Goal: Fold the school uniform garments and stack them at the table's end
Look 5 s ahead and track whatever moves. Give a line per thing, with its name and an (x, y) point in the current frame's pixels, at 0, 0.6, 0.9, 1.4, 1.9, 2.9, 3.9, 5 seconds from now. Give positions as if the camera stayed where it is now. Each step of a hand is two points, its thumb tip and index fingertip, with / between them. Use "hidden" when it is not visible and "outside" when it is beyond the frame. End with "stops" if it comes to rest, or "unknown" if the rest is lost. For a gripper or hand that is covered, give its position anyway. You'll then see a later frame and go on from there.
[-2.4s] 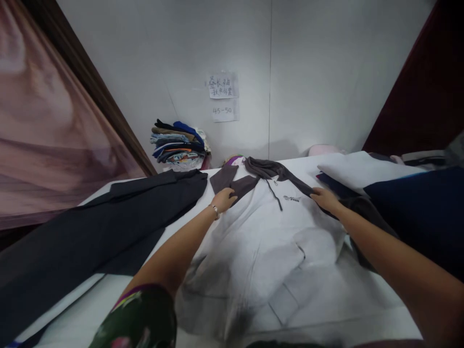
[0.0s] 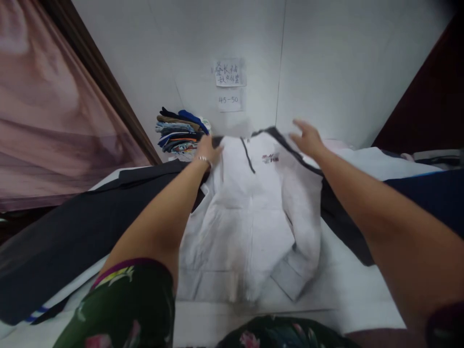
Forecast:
white hooded jacket with dark gray sleeves: (252, 208) (250, 220) (254, 222) (264, 231) (263, 230) (261, 230) (261, 233) (253, 245)
left hand: (221, 147)/(213, 138) (245, 301)/(245, 269) (250, 294)/(253, 265) (231, 274)/(227, 262) (189, 264)/(180, 252) (236, 225)/(229, 213) stops
right hand: (293, 136)/(296, 126) (307, 251)/(312, 232) (317, 251)/(313, 230) (350, 267)/(347, 246) (347, 267)/(344, 241) (294, 231)/(293, 217) (305, 208)/(301, 203) (305, 270)/(288, 263)

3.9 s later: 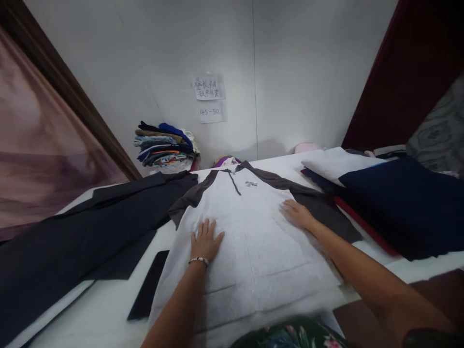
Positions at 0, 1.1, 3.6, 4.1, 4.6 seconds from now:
white hooded jacket with dark gray sleeves: (249, 237) (239, 246) (235, 230) (232, 237) (231, 238)
right hand: (286, 207)/(283, 203) (287, 261)/(272, 258) (259, 279)/(255, 277) (260, 262)/(255, 244) (258, 245)/(253, 230)

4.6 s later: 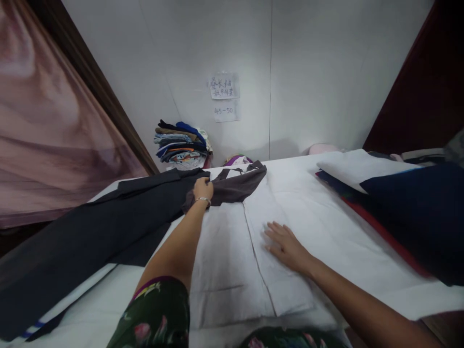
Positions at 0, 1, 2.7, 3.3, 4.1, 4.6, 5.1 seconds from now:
white hooded jacket with dark gray sleeves: (241, 237) (243, 213) (242, 237) (251, 235) (254, 228) (247, 239) (241, 233)
right hand: (267, 247)/(264, 232) (263, 245)/(260, 227) (281, 308)/(271, 280) (281, 209)/(276, 210) (269, 181)/(270, 177) (268, 248)/(265, 233) (277, 294)/(268, 265)

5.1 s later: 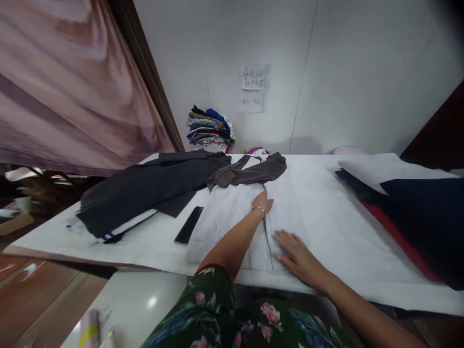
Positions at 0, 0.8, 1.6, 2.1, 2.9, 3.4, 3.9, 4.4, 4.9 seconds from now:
white hooded jacket with dark gray sleeves: (252, 208) (249, 213) (248, 198) (254, 208) (256, 210) (253, 209) (255, 213) (255, 214) (256, 217)
left hand: (272, 200)/(268, 194) (227, 182)/(225, 180) (270, 225)/(281, 226) unknown

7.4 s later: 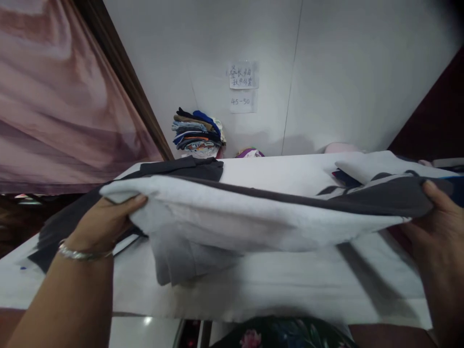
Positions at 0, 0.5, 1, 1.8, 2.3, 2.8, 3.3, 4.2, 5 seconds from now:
white hooded jacket with dark gray sleeves: (261, 217) (270, 80) (272, 200) (262, 209) (267, 205) (264, 202) (266, 201) (264, 204) (262, 204)
left hand: (148, 193)/(152, 180) (163, 49)/(149, 35) (202, 187)/(201, 182) (181, 228)/(193, 221) (247, 225)/(244, 213) (246, 225)/(243, 212) unknown

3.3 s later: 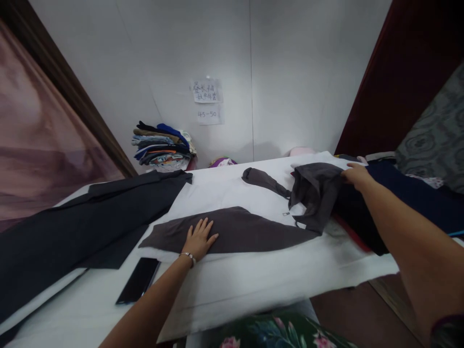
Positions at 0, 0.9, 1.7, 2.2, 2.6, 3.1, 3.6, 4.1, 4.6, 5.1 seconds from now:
right hand: (339, 170)/(340, 163) (268, 175)/(268, 179) (264, 213)/(262, 214) (261, 192)/(261, 184) (259, 157)/(261, 153) (260, 197)/(260, 191) (269, 201)/(270, 194) (267, 241)/(262, 228) (286, 207)/(282, 199) (310, 193)/(308, 184)

